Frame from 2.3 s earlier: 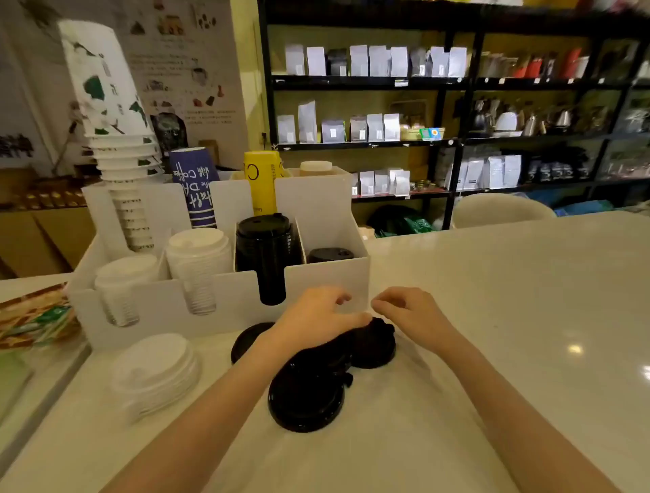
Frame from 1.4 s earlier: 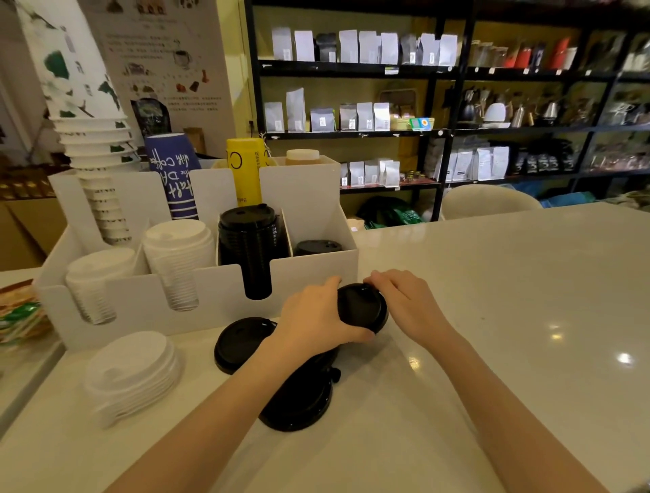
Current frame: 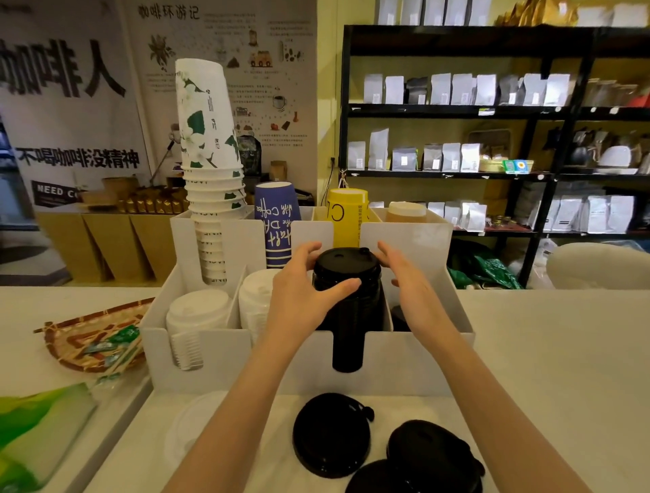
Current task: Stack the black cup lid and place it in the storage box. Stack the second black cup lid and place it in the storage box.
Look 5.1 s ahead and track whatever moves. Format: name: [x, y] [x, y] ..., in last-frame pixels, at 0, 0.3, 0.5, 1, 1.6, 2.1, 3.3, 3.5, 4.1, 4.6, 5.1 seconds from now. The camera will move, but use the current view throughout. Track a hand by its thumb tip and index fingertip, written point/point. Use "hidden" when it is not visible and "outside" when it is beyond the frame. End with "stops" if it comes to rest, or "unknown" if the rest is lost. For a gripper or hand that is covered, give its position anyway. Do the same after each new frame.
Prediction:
black cup lid: [433, 459] [433, 459] [433, 459] [433, 459] [433, 459] [438, 472] [364, 255] [357, 256] [348, 268] [350, 269] [353, 269]
left hand: [359, 280]/[324, 238] [366, 284]/[329, 247] [365, 287]/[331, 253] [362, 289]/[332, 256] [437, 381]/[414, 328] outside/[418, 406] [385, 276]/[351, 227] [378, 274]/[346, 228] [366, 285]/[338, 249] [370, 285]/[338, 254] [369, 281]/[344, 250]
right hand: [389, 247]/[377, 235] [387, 255]/[364, 252] [386, 257]/[363, 251] [383, 266]/[366, 252] [456, 371]/[441, 339] [469, 437]/[463, 467] [408, 240]/[397, 225] [397, 251]/[383, 234] [386, 271]/[383, 250] [376, 272]/[374, 251] [396, 266]/[391, 240]

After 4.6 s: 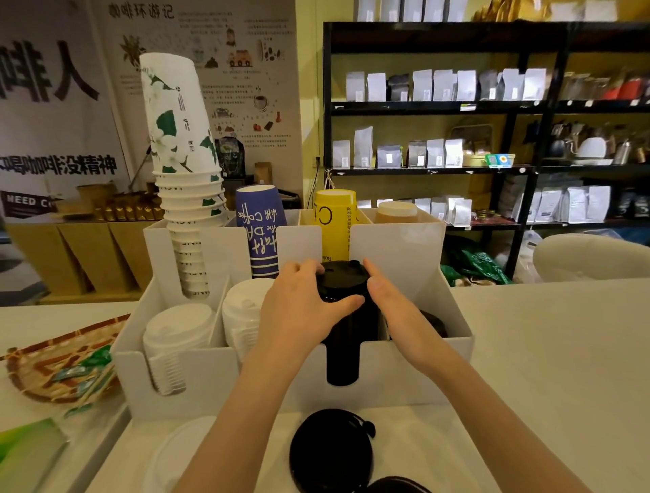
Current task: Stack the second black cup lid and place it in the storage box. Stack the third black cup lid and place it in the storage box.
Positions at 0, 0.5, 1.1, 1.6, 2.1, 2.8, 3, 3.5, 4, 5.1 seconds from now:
black cup lid: [341, 275] [345, 276] [344, 295] [344, 295] [344, 295] hidden hidden hidden hidden hidden
black cup lid: [397, 486] [397, 486] [397, 486] outside [385, 454] [342, 261] [338, 259] [337, 270] [338, 272] [337, 279]
left hand: [364, 291]/[327, 260] [362, 288]/[334, 255] outside/[392, 402] outside/[400, 484] outside/[391, 443] [354, 285]/[322, 249] [346, 272]/[317, 244] [350, 277]/[315, 245] [357, 284]/[320, 252] [316, 361]/[324, 353]
right hand: [370, 277]/[365, 254] [390, 272]/[384, 243] outside/[433, 434] outside outside/[421, 458] [385, 248]/[362, 234] [375, 245]/[363, 241] [374, 262]/[359, 256] [371, 261]/[351, 254] [366, 480]/[365, 408]

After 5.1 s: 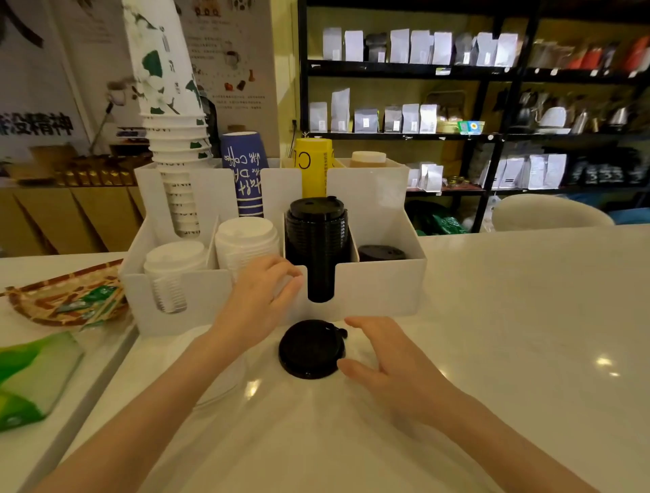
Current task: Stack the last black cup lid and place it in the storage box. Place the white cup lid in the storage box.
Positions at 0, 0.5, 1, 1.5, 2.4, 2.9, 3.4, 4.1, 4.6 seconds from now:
black cup lid: [311, 349] [314, 348] [319, 319] [309, 202] [317, 201] stops
left hand: [300, 274]/[306, 271] [317, 373]/[312, 328] [335, 342]/[322, 290] [329, 217]/[302, 168] [326, 207]/[303, 175] [325, 213]/[305, 183] [324, 212]/[309, 191] [233, 334]/[187, 277] [224, 405]/[174, 324]
right hand: [339, 352]/[339, 307] [328, 378]/[335, 330] [343, 340]/[332, 308] [335, 218]/[330, 187] [336, 209]/[333, 187] [342, 210]/[339, 195] [341, 212]/[340, 192] [235, 294]/[231, 250] [217, 360]/[214, 322]

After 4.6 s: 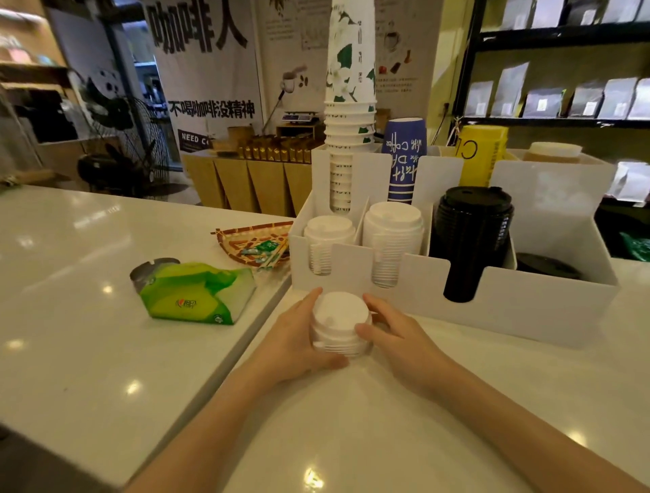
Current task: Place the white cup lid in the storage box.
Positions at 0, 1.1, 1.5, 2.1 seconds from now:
stack of white cup lids: [340, 322] [327, 199] [329, 215] [331, 215]
left hand: [352, 362]/[322, 283] [336, 220]/[316, 180] [337, 229]/[322, 196] [336, 230]/[319, 217]
right hand: [354, 324]/[354, 291] [342, 188]/[340, 178] [345, 202]/[347, 213] [341, 203]/[349, 211]

